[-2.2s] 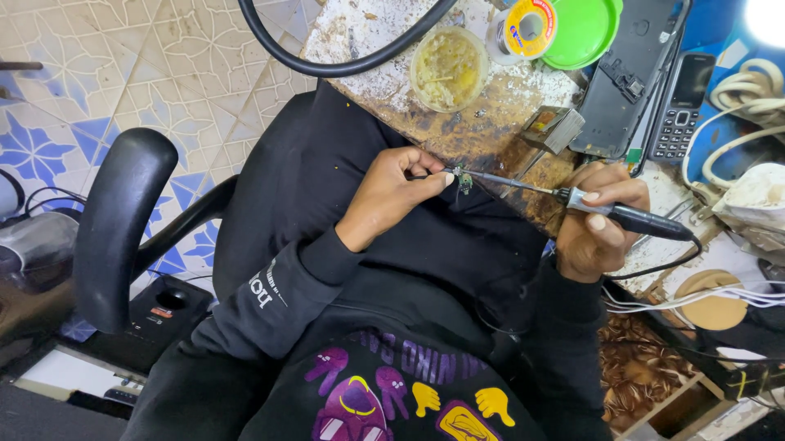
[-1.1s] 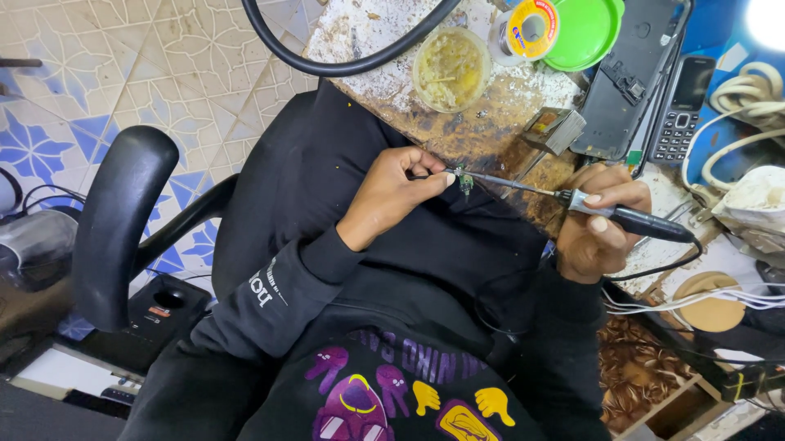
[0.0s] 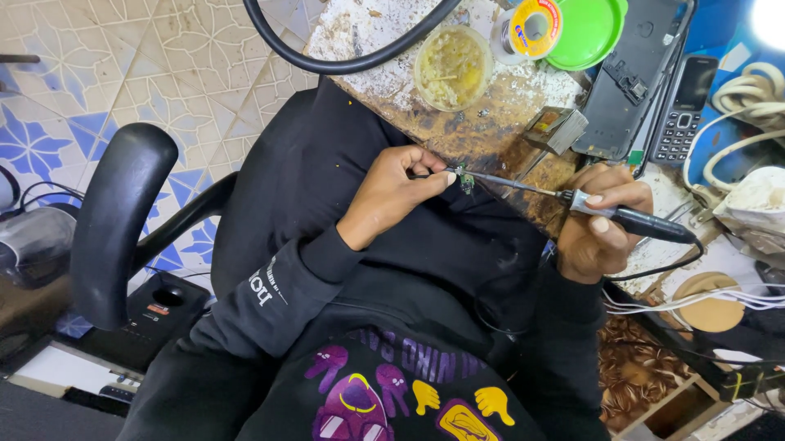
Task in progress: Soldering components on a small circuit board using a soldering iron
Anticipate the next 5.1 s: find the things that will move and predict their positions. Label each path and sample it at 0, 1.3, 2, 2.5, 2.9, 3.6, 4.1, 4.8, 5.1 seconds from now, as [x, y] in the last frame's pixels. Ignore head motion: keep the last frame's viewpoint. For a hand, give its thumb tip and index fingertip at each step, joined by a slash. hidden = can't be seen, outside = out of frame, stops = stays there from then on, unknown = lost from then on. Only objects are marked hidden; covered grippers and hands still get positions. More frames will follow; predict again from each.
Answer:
soldering iron with black handle: [579, 201] [682, 362] [653, 326] [593, 217] [585, 202] stops
small green circuit board: [465, 180] [489, 278] [480, 247] [465, 180] stops
black USB cable plug: hidden [471, 264] [462, 235] [452, 173] stops
left hand: [450, 177]/[445, 176] [471, 272]/[448, 275] [466, 238]/[450, 251] [452, 180]/[439, 193] [447, 180]/[433, 193] [446, 178]/[422, 192] stops
right hand: [595, 223]/[594, 208] [725, 404]/[678, 355] [691, 359]/[665, 338] [610, 233]/[610, 224] [604, 216]/[602, 208] [596, 214]/[596, 207] stops

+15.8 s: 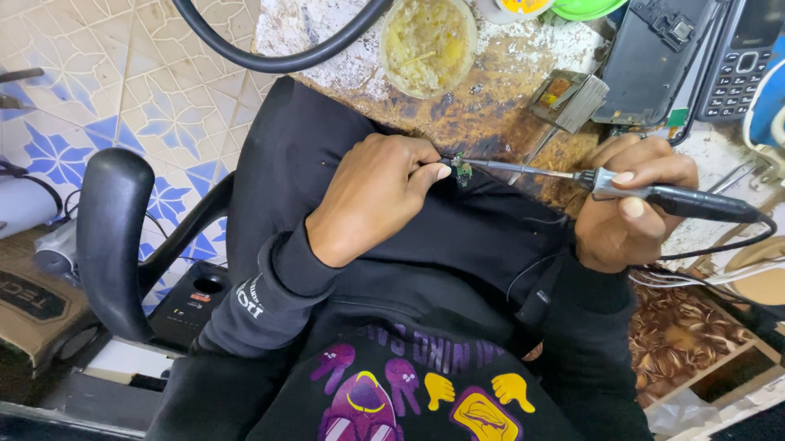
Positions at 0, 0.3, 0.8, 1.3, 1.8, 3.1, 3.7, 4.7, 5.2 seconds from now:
soldering iron with black handle: [605, 184] [602, 183] [603, 184] [604, 184] [601, 185] [601, 184] [643, 200] hidden hidden
small green circuit board: [462, 172] [462, 171] [462, 171] [461, 171] [462, 172] [461, 172] [463, 167] [468, 205] [470, 218]
black USB cable plug: [445, 162] [445, 161] [445, 161] [445, 161] [445, 161] [444, 162] [446, 159] [443, 197] [443, 211]
left hand: [442, 170]/[419, 187] [442, 169]/[416, 187] [442, 170]/[421, 186] [443, 170]/[422, 186] [443, 169]/[423, 185] [442, 169]/[418, 188] [444, 166]/[422, 183] [439, 212]/[444, 211] [441, 221]/[447, 220]
right hand: [624, 201]/[624, 187] [623, 202]/[623, 187] [624, 202]/[623, 187] [623, 202]/[623, 188] [622, 201]/[622, 187] [621, 202]/[620, 187] [664, 219]/[668, 204] unknown

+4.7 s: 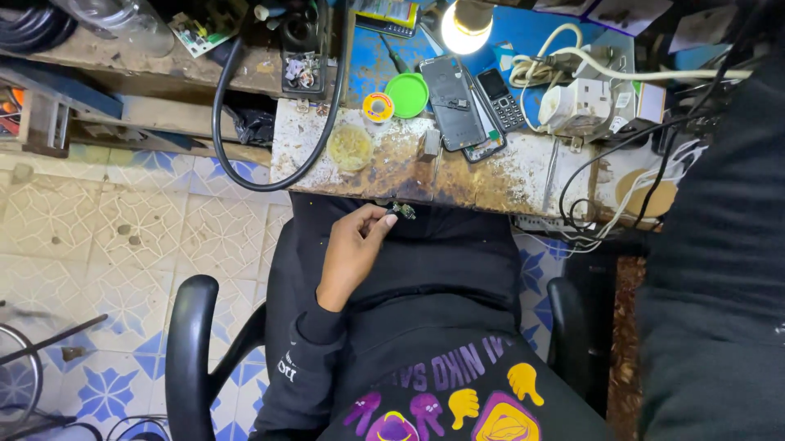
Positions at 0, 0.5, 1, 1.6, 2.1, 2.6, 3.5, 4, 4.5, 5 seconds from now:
small green circuit board: [405, 211] [406, 213] [414, 203] [469, 220] [464, 222] [463, 227] [454, 230] [441, 207] [474, 199] [484, 199]
black USB cable plug: [389, 212] [389, 215] [403, 212] [460, 240] [459, 240] [455, 244] [446, 245] [509, 173] [534, 164] [534, 164]
left hand: [390, 220]/[395, 222] [389, 219]/[395, 221] [403, 217]/[413, 211] [451, 238]/[456, 227] [449, 228]/[451, 228] [448, 230]/[449, 235] [433, 230]/[436, 234] [424, 214]/[428, 219] [457, 205]/[461, 210] [465, 203]/[468, 210]

